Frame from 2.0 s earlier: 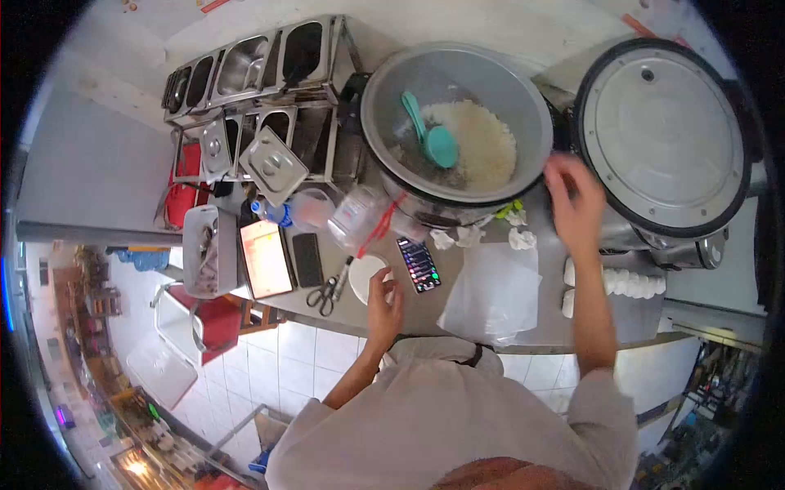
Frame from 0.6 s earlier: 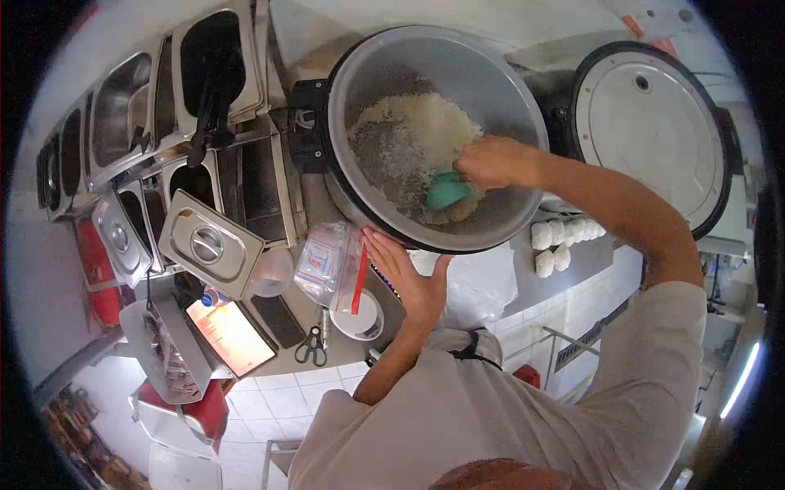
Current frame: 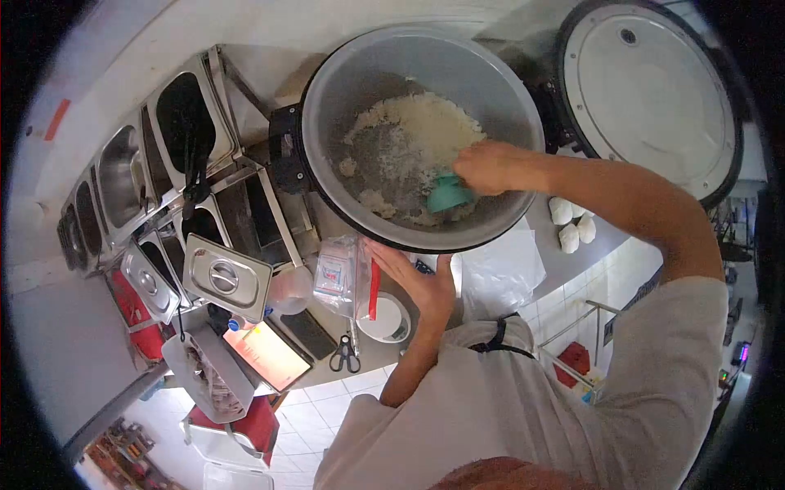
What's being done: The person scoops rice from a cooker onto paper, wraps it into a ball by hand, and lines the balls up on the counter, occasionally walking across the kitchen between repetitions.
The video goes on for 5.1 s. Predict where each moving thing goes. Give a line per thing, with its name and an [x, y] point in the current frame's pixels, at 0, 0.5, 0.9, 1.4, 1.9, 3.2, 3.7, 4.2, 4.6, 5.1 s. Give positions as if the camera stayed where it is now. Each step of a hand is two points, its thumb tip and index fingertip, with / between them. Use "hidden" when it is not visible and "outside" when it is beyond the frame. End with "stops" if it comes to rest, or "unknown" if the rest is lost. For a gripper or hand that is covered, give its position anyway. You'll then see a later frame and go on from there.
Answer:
teal rice scoop: [449, 192] [393, 165] [436, 189] [538, 241] [528, 258] [484, 269] [493, 249] [501, 225] [413, 150] [398, 157]
white wrapping paper sheet: [500, 272] [500, 272] [500, 272] [500, 272] [500, 272] [500, 272] [504, 261] [498, 265] [512, 274] [512, 258]
portion of white rice: hidden hidden [432, 206] [549, 253] [547, 268] hidden hidden [526, 269] stops
left hand: [446, 249]/[376, 239] [450, 254]/[375, 243] [445, 255]/[381, 245] [490, 311]/[480, 294] [481, 307]/[464, 305] [495, 305]/[485, 299] [489, 302]/[477, 295] [489, 297]/[480, 294] [506, 305]/[506, 292] [501, 291]/[498, 288]
right hand: [471, 181]/[477, 174] [420, 167]/[433, 172] [479, 185]/[490, 198] [572, 260]/[567, 274] [561, 274]/[552, 280] [527, 293]/[521, 280] [540, 271]/[535, 259] [561, 270]/[565, 255] [562, 227]/[568, 202] [563, 329]/[546, 334]

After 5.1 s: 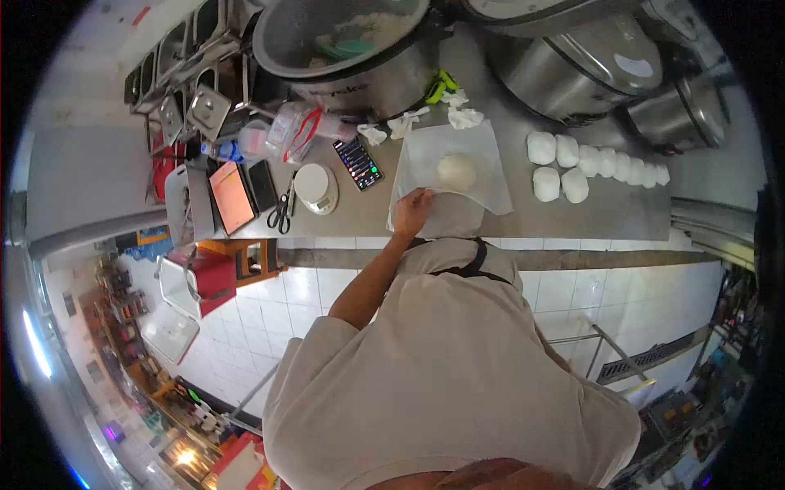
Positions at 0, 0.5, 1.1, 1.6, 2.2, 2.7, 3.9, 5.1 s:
white wrapping paper sheet: [454, 167] [454, 163] [453, 157] [455, 159] [458, 164] [452, 168] [484, 208] [596, 184]
portion of white rice: [456, 171] [456, 171] [456, 171] [456, 171] [453, 170] [451, 168] [482, 208] [596, 184]
left hand: [429, 195]/[430, 194] [431, 188]/[424, 190] [419, 160]/[409, 173] [438, 143]/[434, 135] [441, 181]/[450, 161] [424, 189]/[431, 174] [467, 211]/[469, 197] [422, 213]/[407, 189]
right hand: [500, 279]/[483, 281] [485, 193]/[484, 179] [456, 202]/[460, 174] [447, 208]/[448, 180] [454, 203]/[452, 176] [479, 179]/[474, 165] [498, 179]/[485, 180] [589, 188]/[605, 183]

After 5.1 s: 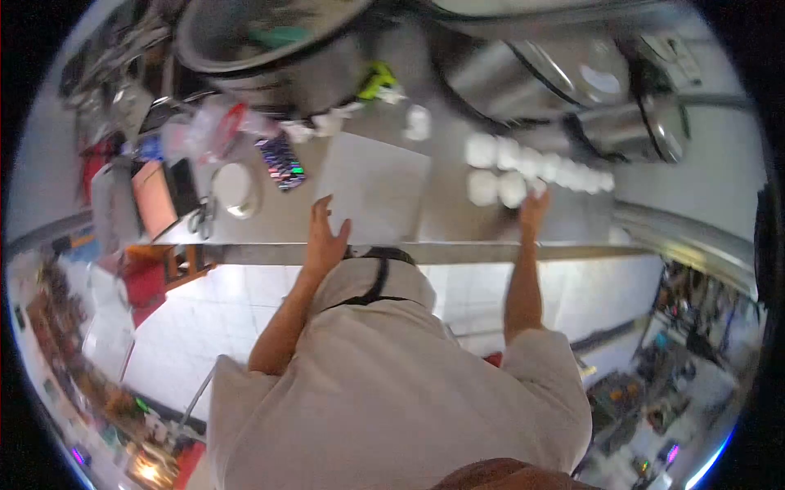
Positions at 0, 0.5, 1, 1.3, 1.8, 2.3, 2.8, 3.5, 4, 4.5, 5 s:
teal rice scoop: [278, 36] [278, 36] [283, 47] [285, 46] [289, 45] [272, 11] outside [278, 70] [262, 37] [294, 56] outside
portion of white rice: hidden hidden hidden hidden hidden hidden hidden hidden [230, 38] [233, 15] outside
left hand: [347, 221]/[331, 196] [194, 143]/[180, 129] [179, 119]/[170, 107] [185, 96]/[178, 88] [191, 122]/[176, 106] [217, 112]/[192, 86] [219, 101]/[181, 80] unknown
right hand: [528, 192]/[546, 188] outside [261, 31]/[264, 16] [267, 39]/[266, 17] [292, 14]/[301, 10] [277, 5]/[285, 4] outside [282, 49]/[293, 49] [270, 10]/[280, 16] [294, 39]/[301, 40] outside/[278, 2]

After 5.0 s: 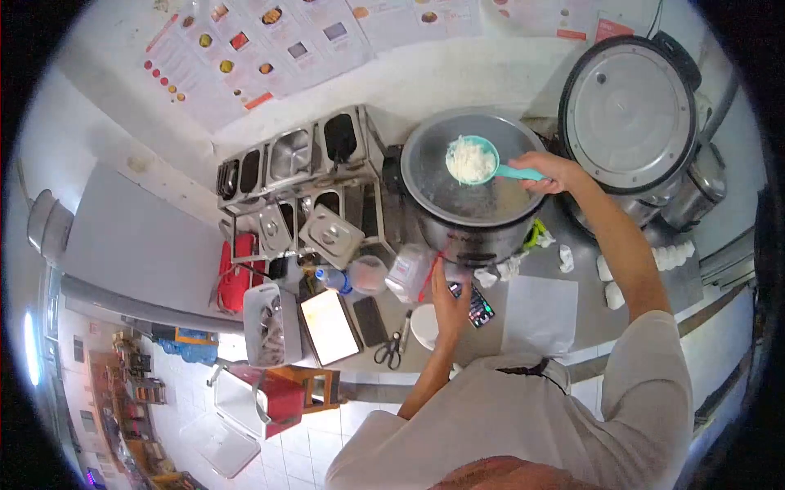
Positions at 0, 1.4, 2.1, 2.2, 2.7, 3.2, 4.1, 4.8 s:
teal rice scoop: [482, 164] [561, 295] [539, 322] [540, 319] [459, 175] [456, 196] stops
portion of white rice: [470, 160] [561, 287] [553, 304] [551, 306] [546, 317] stops
left hand: [472, 278]/[437, 256] [516, 344]/[513, 317] [516, 346]/[510, 321] [514, 349]/[505, 328] [513, 344]/[512, 337] [521, 341]/[525, 335] [525, 336]/[520, 327] [526, 307]/[515, 310]
right hand: [509, 161]/[509, 178] [586, 301]/[578, 305] [569, 335]/[567, 318] [571, 333]/[570, 316] [521, 186]/[514, 167] [552, 349]/[555, 336] [575, 335]/[580, 315] [568, 325]/[569, 322]

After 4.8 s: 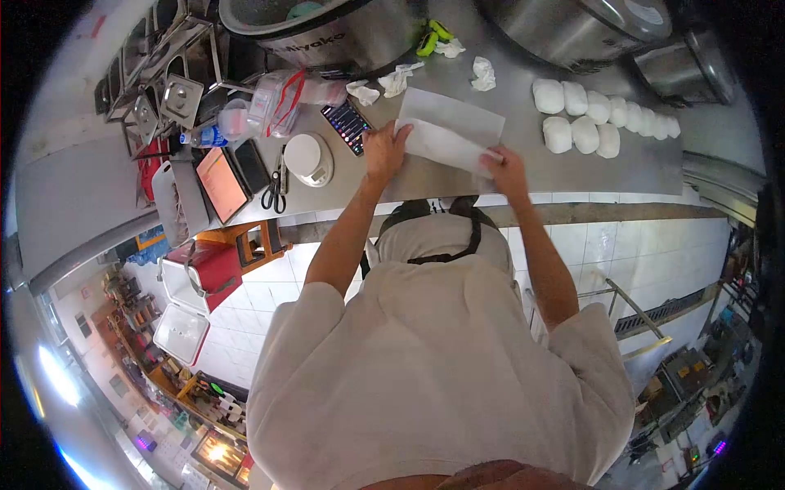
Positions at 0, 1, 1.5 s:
left hand: [412, 130]/[400, 133] [413, 132]/[400, 144] [401, 186]/[403, 180]
right hand: [479, 159]/[483, 155] [500, 120]/[492, 131] [503, 224]/[499, 214]

